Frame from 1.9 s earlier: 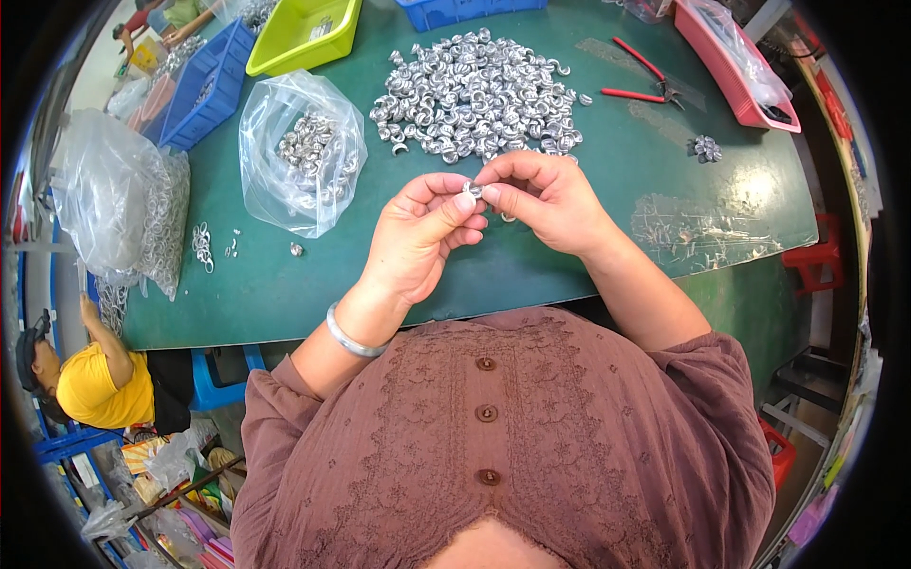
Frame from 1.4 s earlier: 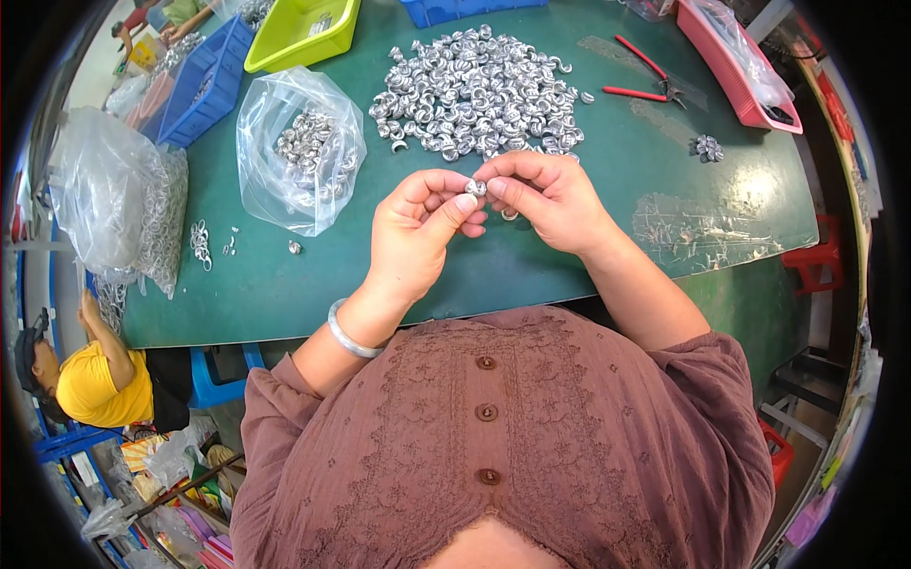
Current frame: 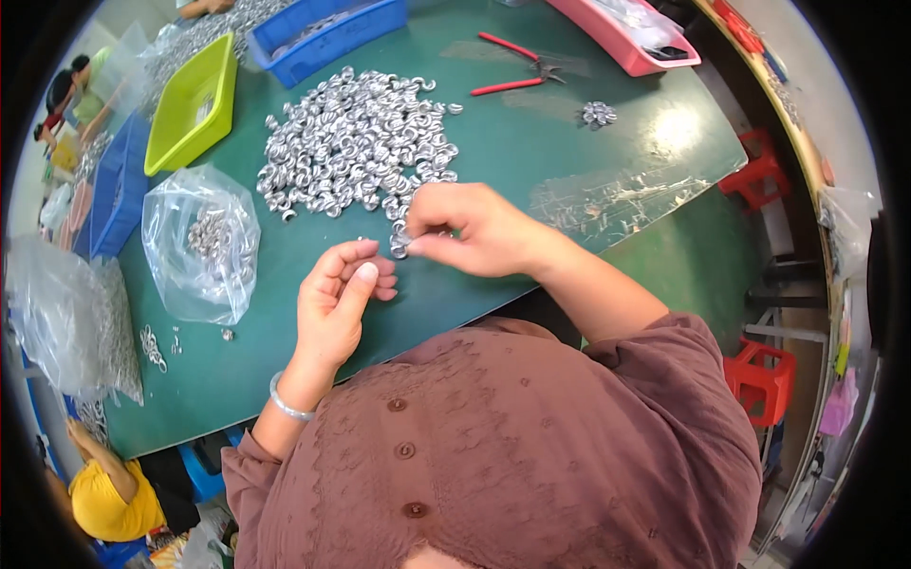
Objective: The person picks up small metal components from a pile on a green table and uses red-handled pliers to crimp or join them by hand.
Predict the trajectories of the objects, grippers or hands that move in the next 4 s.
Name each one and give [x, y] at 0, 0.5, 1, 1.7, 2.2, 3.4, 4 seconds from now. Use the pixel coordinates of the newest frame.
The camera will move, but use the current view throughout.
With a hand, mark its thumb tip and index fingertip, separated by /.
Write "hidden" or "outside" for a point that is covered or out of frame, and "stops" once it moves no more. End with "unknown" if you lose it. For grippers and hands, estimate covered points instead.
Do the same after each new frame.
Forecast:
silver curved metal piece: [403, 242] [626, 157] stops
silver curved metal piece: [360, 239] [360, 239] [360, 239] [360, 239] [363, 248] [359, 267] [351, 255]
left hand: [369, 264]/[376, 245] [357, 273]/[365, 259] [331, 286]/[338, 274] [345, 278]/[348, 267] [347, 265]/[350, 253] [353, 266]/[374, 267] [344, 257]/[372, 259]
right hand: [420, 249]/[423, 236] [627, 163]/[631, 160] [638, 160]/[639, 151] [384, 243]/[379, 230] [381, 248]/[372, 235] [374, 254]/[363, 255] [378, 249]/[367, 242]

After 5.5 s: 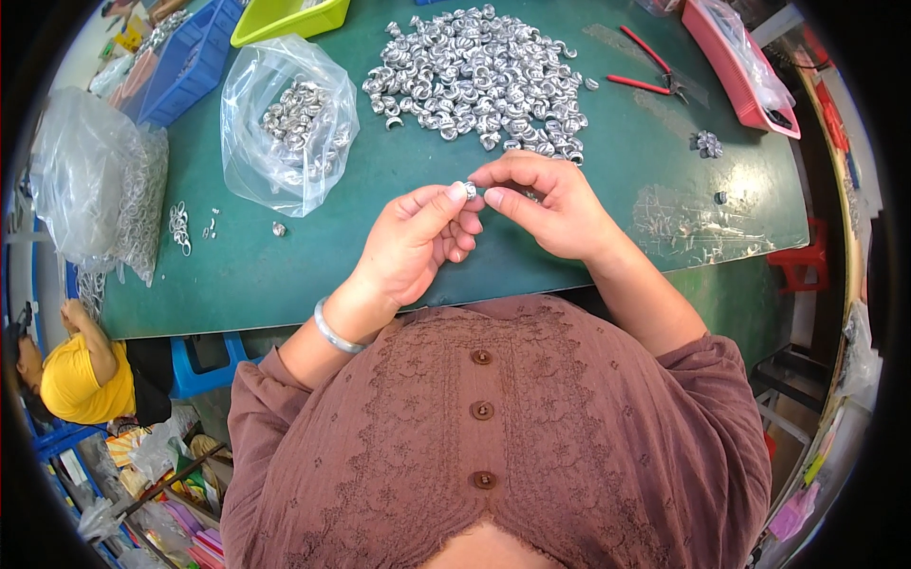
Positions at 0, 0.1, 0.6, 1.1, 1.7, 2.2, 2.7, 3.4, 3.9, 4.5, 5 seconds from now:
silver curved metal piece: [470, 191] [471, 203] [471, 223] [465, 220] [469, 220] [465, 217] [465, 217] [463, 203] stops
left hand: [457, 188]/[476, 204] [457, 199]/[475, 214] [459, 220]/[476, 230] [451, 215]/[476, 231] [458, 220]/[473, 223] [462, 227]/[459, 211] [462, 228]/[458, 211] [451, 201]/[465, 208] [448, 200]/[469, 208] [448, 202]/[470, 209] [465, 211]/[465, 206]
right hand: [493, 196]/[478, 183] [492, 203]/[477, 194] [486, 223]/[476, 212] [486, 228]/[476, 214] [486, 226]/[476, 211] [485, 227]/[477, 216] [485, 224]/[478, 216] [488, 225]/[476, 204] stops

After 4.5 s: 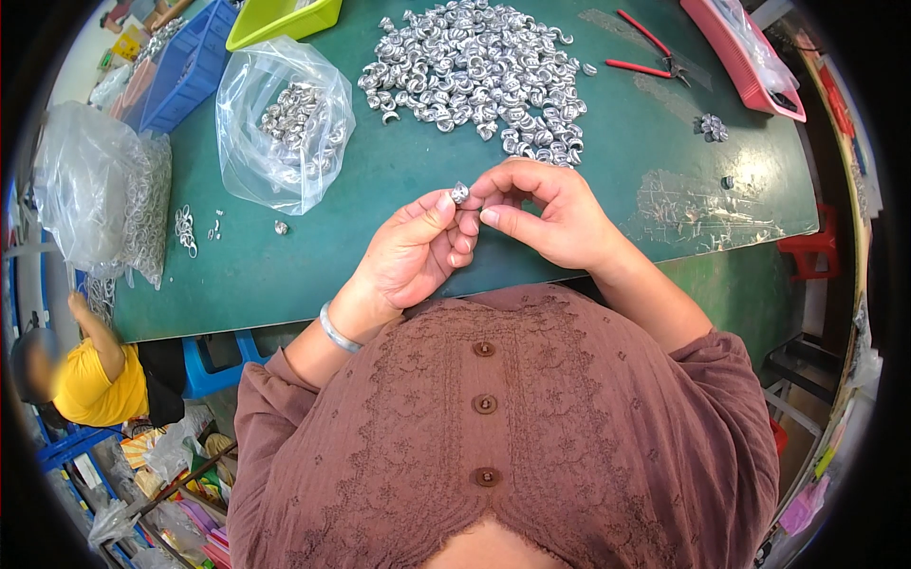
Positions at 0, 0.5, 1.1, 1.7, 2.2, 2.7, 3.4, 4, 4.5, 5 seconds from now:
silver curved metal piece: [458, 192] [464, 196] [466, 199] [472, 204] [472, 203] [475, 194] [479, 185] [479, 182] [484, 189] [483, 191]
left hand: [445, 194]/[468, 200] [463, 202]/[464, 197] [469, 209]/[457, 199] [467, 211]/[462, 203] [470, 212]/[466, 202] [462, 192]/[471, 198] [460, 180]/[470, 199] [460, 176]/[469, 202] stops
right hand: [490, 213]/[479, 198] [491, 213]/[481, 196] [483, 209]/[472, 192] [485, 209]/[478, 194] [485, 203]/[477, 192] [489, 194]/[481, 192] [488, 194]/[477, 177] [492, 182]/[479, 177] [492, 179]/[486, 190] [502, 176]/[484, 182]

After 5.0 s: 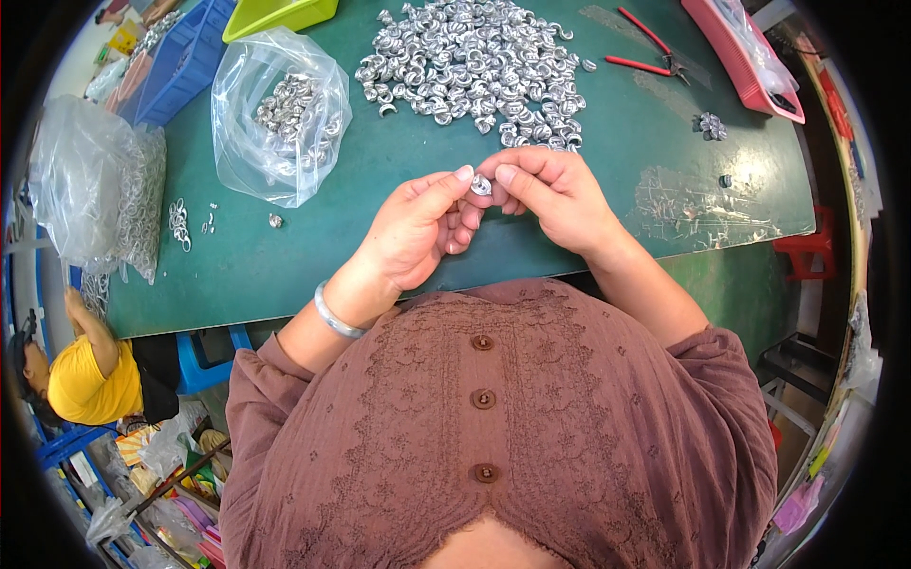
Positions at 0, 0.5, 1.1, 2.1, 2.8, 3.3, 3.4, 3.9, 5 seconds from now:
silver curved metal piece: [481, 185] [445, 208] hidden hidden hidden [435, 201] [434, 201] [433, 202] [447, 215]
silver curved metal piece: hidden [508, 180] [509, 178] [481, 185] [485, 189] [482, 182] [480, 183] [486, 180] [485, 176]
left hand: [463, 167]/[480, 202] [444, 182]/[472, 178] [474, 189]/[481, 181] [470, 185]/[492, 180] [475, 195]/[494, 176] [480, 201]/[479, 183] [479, 201]/[478, 183] [475, 195]/[480, 180] [460, 168]/[475, 183]
right hand: [500, 170]/[482, 176] [534, 176]/[530, 164] [518, 184]/[519, 178] [509, 188]/[514, 179] [513, 188]/[511, 179] [497, 200]/[502, 184] [497, 199]/[500, 185] [502, 188]/[503, 180] [499, 181]/[493, 171]

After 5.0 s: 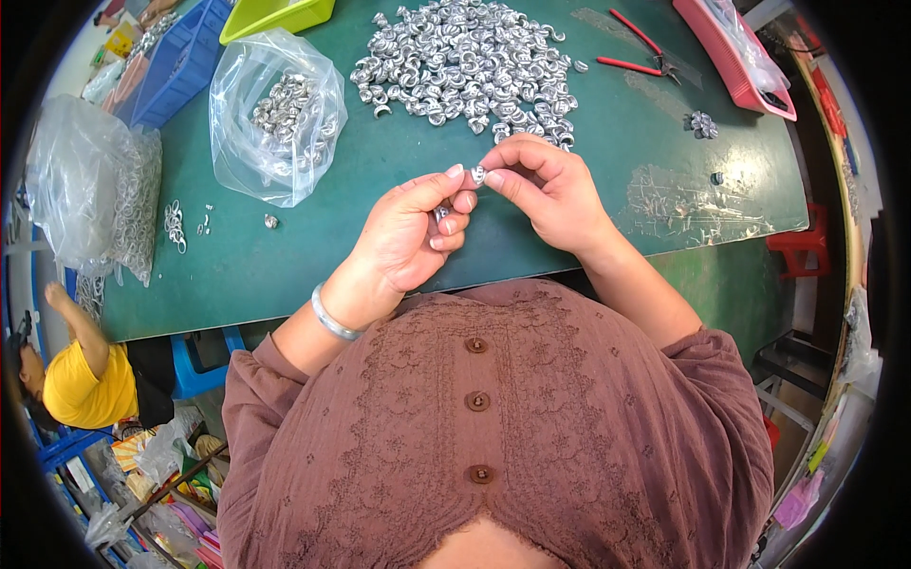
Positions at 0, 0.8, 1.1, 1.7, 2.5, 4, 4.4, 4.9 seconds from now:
silver curved metal piece: [441, 213] [397, 187] hidden hidden hidden hidden hidden hidden
silver curved metal piece: [478, 175] [407, 166] hidden hidden hidden hidden hidden hidden
silver curved metal piece: hidden [495, 170] [495, 170] [488, 163] [481, 174] [483, 164] [480, 169] [473, 173]
left hand: [454, 167]/[468, 182] [400, 153]/[406, 161] [288, 113]/[287, 114] [463, 188]/[465, 152] [467, 184]/[472, 170] [464, 162]/[478, 175] [463, 157]/[480, 177] [459, 161]/[486, 189]
right hand: [492, 180]/[486, 170] [522, 149]/[517, 138] [519, 176]/[508, 160] [500, 172]/[499, 165] [494, 178]/[491, 175] [496, 164]/[485, 159] [493, 164]/[486, 167] [496, 161]/[484, 168]

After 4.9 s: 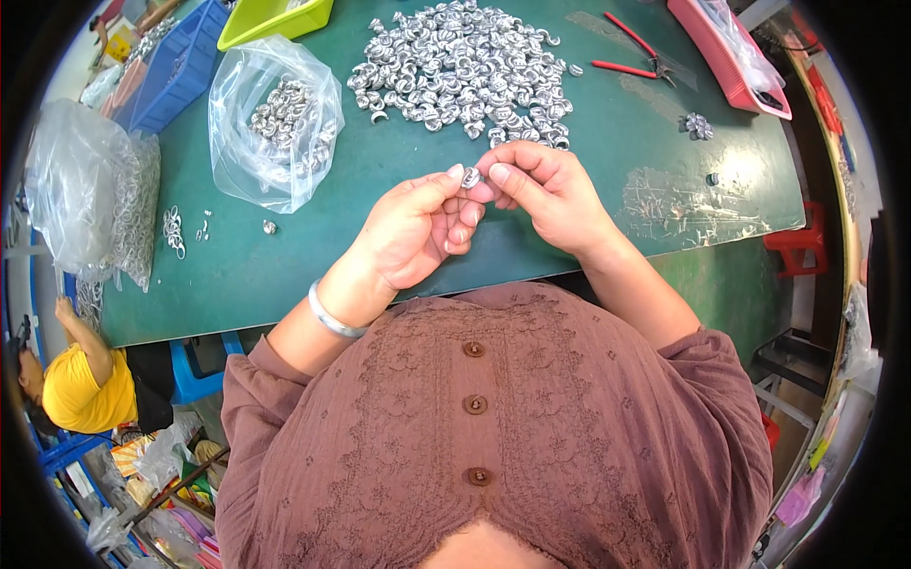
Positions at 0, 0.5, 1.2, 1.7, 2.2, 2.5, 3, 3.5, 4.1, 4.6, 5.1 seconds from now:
silver curved metal piece: [470, 178] [468, 175] [476, 184] [478, 189] [478, 190] [480, 191] [483, 192] [483, 191] [483, 196] stops
left hand: [456, 167]/[483, 194] [455, 166]/[485, 187] [462, 179]/[483, 198] [466, 182]/[485, 195] [466, 185]/[485, 198] [468, 183]/[486, 200] [471, 192]/[483, 197] [479, 199]/[482, 198] [488, 204]/[485, 201] [489, 207]/[484, 205] [477, 201]/[484, 209]

